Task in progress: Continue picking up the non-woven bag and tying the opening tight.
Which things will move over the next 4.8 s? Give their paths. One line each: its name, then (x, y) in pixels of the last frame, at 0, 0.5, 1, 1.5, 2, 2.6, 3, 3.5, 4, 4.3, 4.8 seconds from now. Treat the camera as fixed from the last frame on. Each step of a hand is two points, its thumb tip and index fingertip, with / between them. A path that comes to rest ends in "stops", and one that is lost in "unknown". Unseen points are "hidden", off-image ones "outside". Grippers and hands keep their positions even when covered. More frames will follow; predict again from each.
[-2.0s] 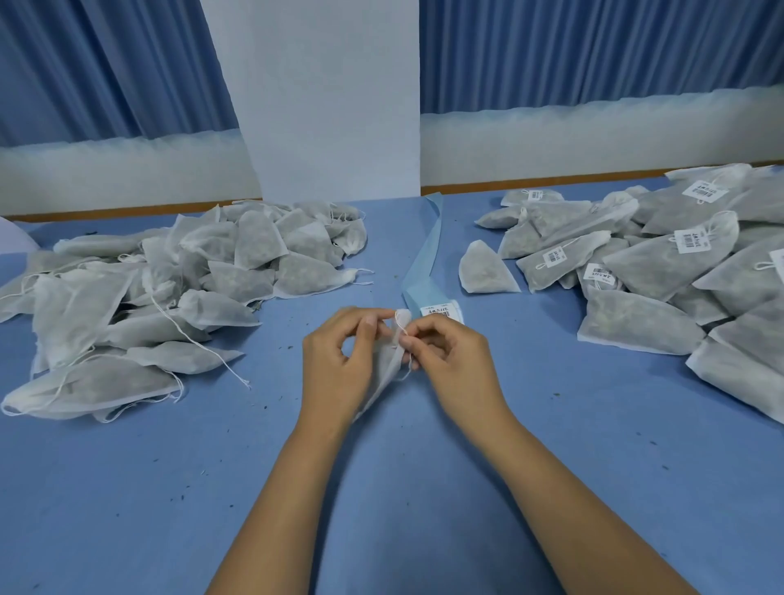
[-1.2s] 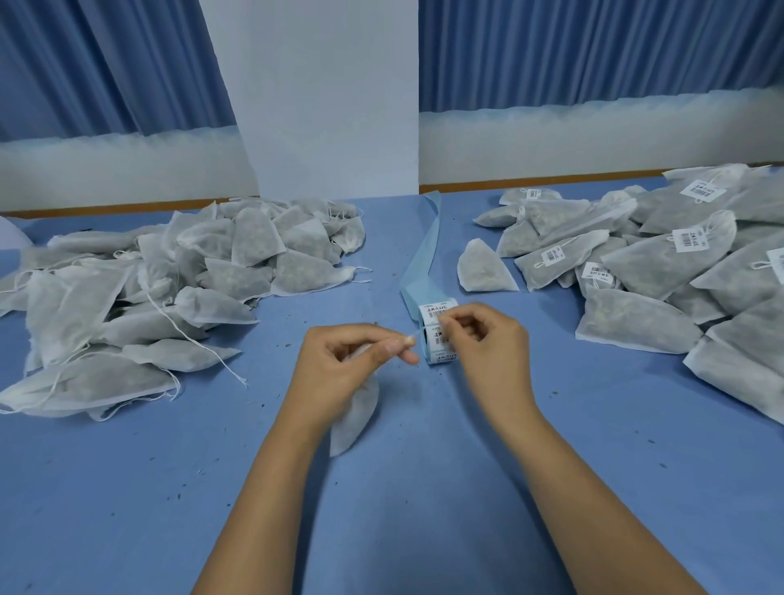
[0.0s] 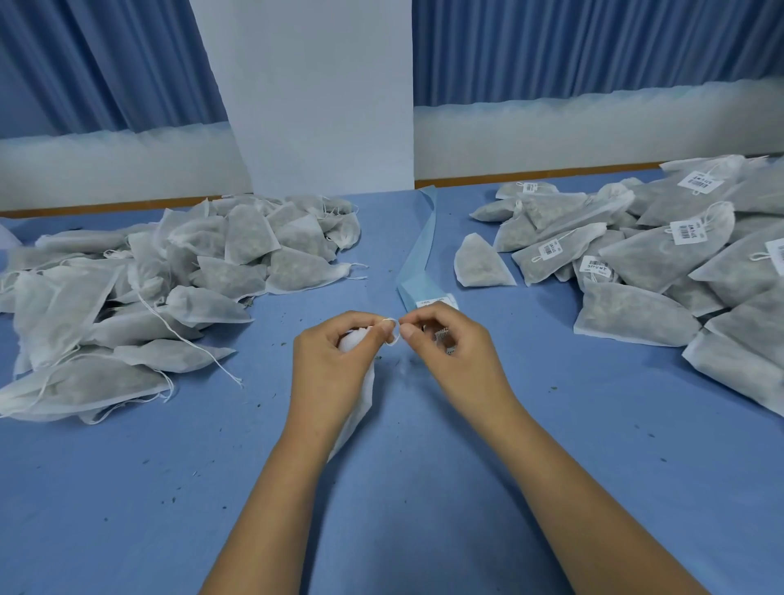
white non-woven drawstring bag: (359, 395) (358, 404) (362, 405) (350, 377) (348, 361) (366, 339) (412, 297) (408, 308) (375, 328) (400, 344) (404, 339)
white barcode label: hidden hidden hidden hidden hidden hidden (440, 309) (436, 314) (379, 277) (427, 309) (449, 291)
left hand: (390, 324)/(396, 337) (390, 323)/(397, 341) (396, 329)/(410, 326) (354, 306)/(372, 298) (317, 297)/(329, 275) (358, 311)/(297, 259) (407, 315)/(427, 299) (420, 319)/(425, 307) (361, 282)/(369, 281) (411, 305)/(416, 310) (387, 286)/(418, 292)
right hand: (400, 328)/(399, 337) (401, 327)/(407, 321) (439, 311)/(432, 318) (468, 290)/(462, 296) (376, 355)/(375, 360) (404, 333)/(403, 331) (442, 327)/(450, 317) (436, 321)/(451, 321) (439, 302)/(457, 314) (464, 275)/(465, 284) (468, 283)/(469, 290)

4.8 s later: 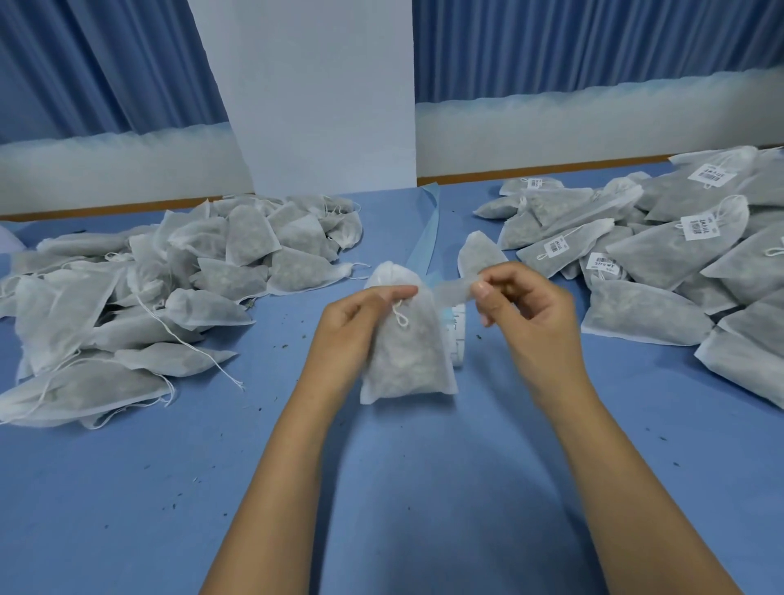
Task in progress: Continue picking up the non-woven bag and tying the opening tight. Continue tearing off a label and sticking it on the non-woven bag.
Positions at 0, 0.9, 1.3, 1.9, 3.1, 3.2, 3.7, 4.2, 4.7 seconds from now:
white non-woven drawstring bag: (407, 340) (414, 336) (398, 326) (422, 323) (542, 223) stops
white non-woven drawstring bag: (174, 359) (174, 359) (174, 359) (174, 359) (174, 359) (174, 359) (174, 359) (300, 329) (335, 324)
white barcode label: (452, 292) (406, 317) (398, 316) (422, 325) hidden hidden hidden hidden hidden
left hand: (388, 287)/(420, 293) (426, 333)/(426, 282) (401, 320)/(406, 276) (413, 303)/(404, 259) (551, 338)/(553, 331) (504, 337)/(519, 334) (240, 362)/(250, 329) (303, 339)/(300, 339) (296, 313)/(301, 328)
right hand: (471, 283)/(472, 291) (425, 315)/(418, 320) (451, 299)/(450, 285) (420, 329)/(424, 319) (548, 355)/(540, 347) (496, 361)/(485, 362) (348, 384)/(317, 389) (317, 380)/(313, 338) (400, 353)/(394, 376)

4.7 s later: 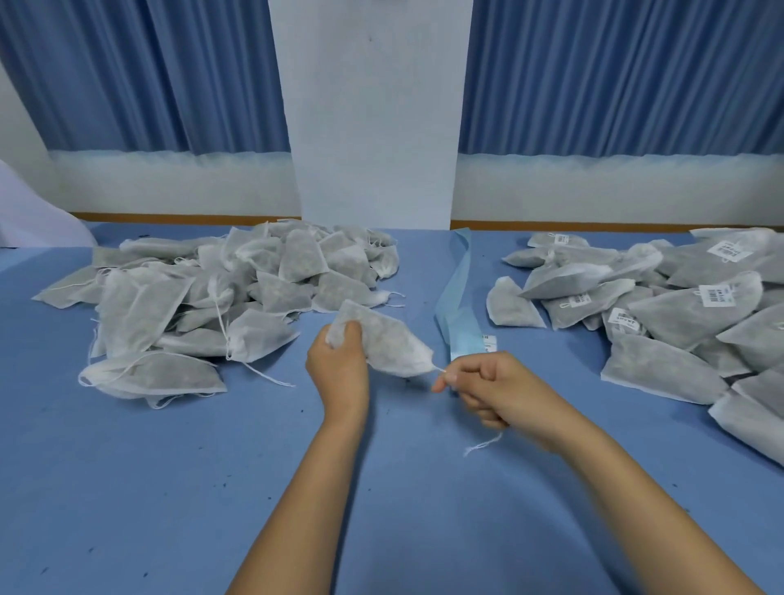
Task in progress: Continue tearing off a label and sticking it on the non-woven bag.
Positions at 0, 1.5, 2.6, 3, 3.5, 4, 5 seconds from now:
white non-woven drawstring bag: (382, 342) (437, 392) (433, 400) (435, 401) (419, 395) (404, 387) (412, 382)
left hand: (347, 329)/(353, 342) (479, 395)/(480, 397) (460, 359)/(466, 374) (462, 362)/(472, 378) (447, 361)/(455, 365) (390, 326)/(392, 333) (392, 333)/(410, 346)
right hand: (441, 373)/(435, 392) (481, 358)/(479, 365) (467, 365)/(464, 365) (476, 358)/(477, 362) (522, 343)/(516, 350) (455, 374)/(453, 384) (430, 395)/(431, 397)

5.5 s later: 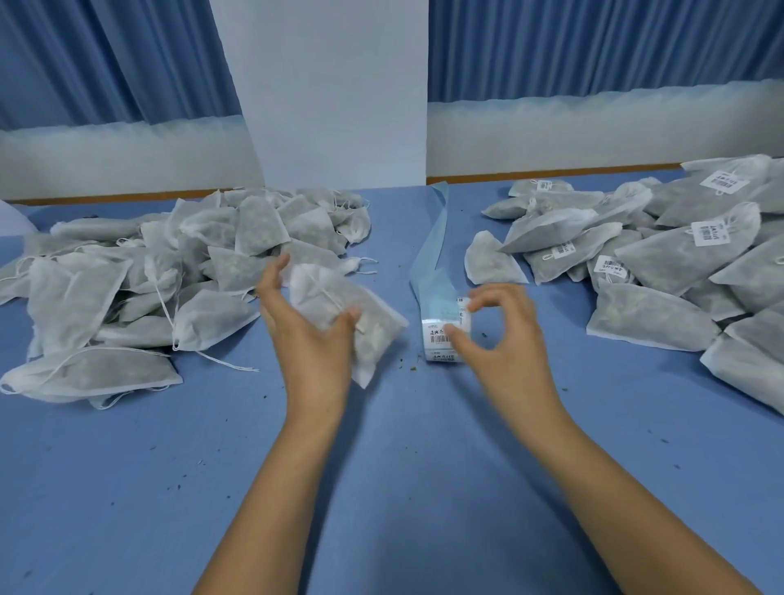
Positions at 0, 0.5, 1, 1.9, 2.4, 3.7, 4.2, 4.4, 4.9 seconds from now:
white non-woven drawstring bag: (349, 319) (419, 292) (424, 308) (402, 302) (361, 311) (409, 363) (421, 348) (424, 349) (422, 334)
barcode label roll with blue backing strip: (446, 334) (459, 335) (458, 356) (445, 354) (449, 333) (450, 342) stops
white barcode label: (440, 332) (452, 315) (449, 339) (431, 329) (359, 264) (444, 332) (449, 311) (429, 320) (427, 322)
left hand: (356, 310)/(292, 256) (439, 328)/(440, 303) (443, 341)/(442, 314) (407, 306)/(412, 325) (345, 268)/(350, 287) (430, 312)/(432, 331) (435, 343)/(444, 311) (441, 351)/(449, 306) (433, 320)/(440, 285)
right hand: (445, 332)/(465, 312) (458, 327)/(452, 332) (456, 318)/(452, 345) (448, 352)/(444, 340) (459, 307)/(451, 326) (445, 313)/(449, 319) (465, 311)/(473, 309) (434, 322)/(446, 318) (427, 334)/(437, 321)

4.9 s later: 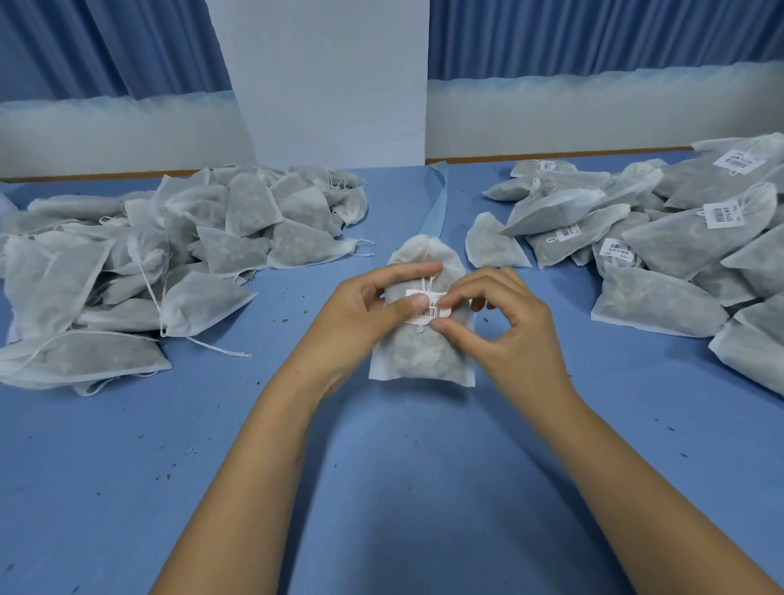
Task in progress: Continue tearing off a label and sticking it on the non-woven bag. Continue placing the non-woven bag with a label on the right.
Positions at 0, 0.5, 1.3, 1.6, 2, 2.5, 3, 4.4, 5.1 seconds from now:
white non-woven drawstring bag: (423, 319) (421, 310) (436, 313) (497, 303) (569, 318) (638, 203) stops
white non-woven drawstring bag: (203, 302) (203, 302) (203, 302) (203, 302) (203, 302) (203, 302) (203, 302) (401, 344) (376, 398)
white barcode label: (428, 307) (426, 307) (434, 315) (492, 308) (567, 308) (641, 195) stops
left hand: (435, 304)/(444, 268) (435, 310)/(441, 261) (433, 292)/(443, 259) (498, 309)/(511, 264) (566, 307)/(554, 246) (561, 296)/(593, 283) (272, 337)/(287, 327) (426, 289)/(433, 303) (424, 297)/(427, 304)
right hand: (429, 319)/(440, 305) (439, 316)/(451, 271) (438, 305)/(447, 288) (511, 305)/(516, 294) (603, 329)/(588, 330) (538, 317)/(527, 320) (308, 360)/(287, 373) (443, 295)/(442, 309) (483, 278)/(481, 292)

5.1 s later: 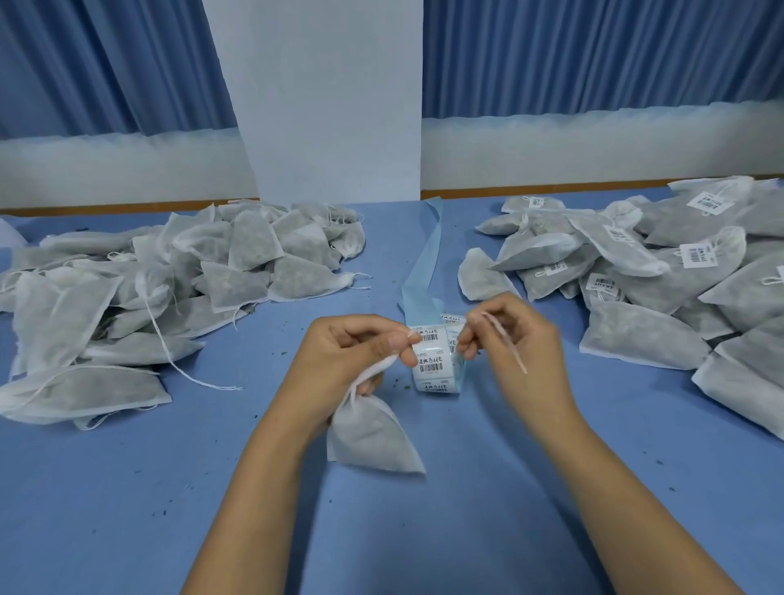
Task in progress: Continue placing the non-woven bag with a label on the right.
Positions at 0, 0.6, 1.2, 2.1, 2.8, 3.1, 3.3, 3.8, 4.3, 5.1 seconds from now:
white non-woven drawstring bag: (370, 432) (369, 401) (385, 405) (391, 419) (363, 445) (373, 431) (383, 404) (382, 356) (341, 303) (417, 319)
left hand: (415, 335)/(417, 342) (419, 359)/(430, 352) (418, 332)/(424, 335) (427, 333)/(434, 343) (433, 364)/(427, 378) (403, 367)/(400, 392) (377, 335)/(380, 358) (343, 302)/(374, 309) (342, 318)/(349, 293) (432, 356)/(434, 336)
right hand: (472, 315)/(470, 328) (440, 346)/(427, 343) (428, 352)/(428, 353) (428, 340)/(443, 340) (516, 299)/(508, 309) (521, 295)/(514, 303) (442, 338)/(439, 350) (395, 375)/(396, 382) (446, 342)/(457, 329) (435, 347)/(451, 349)

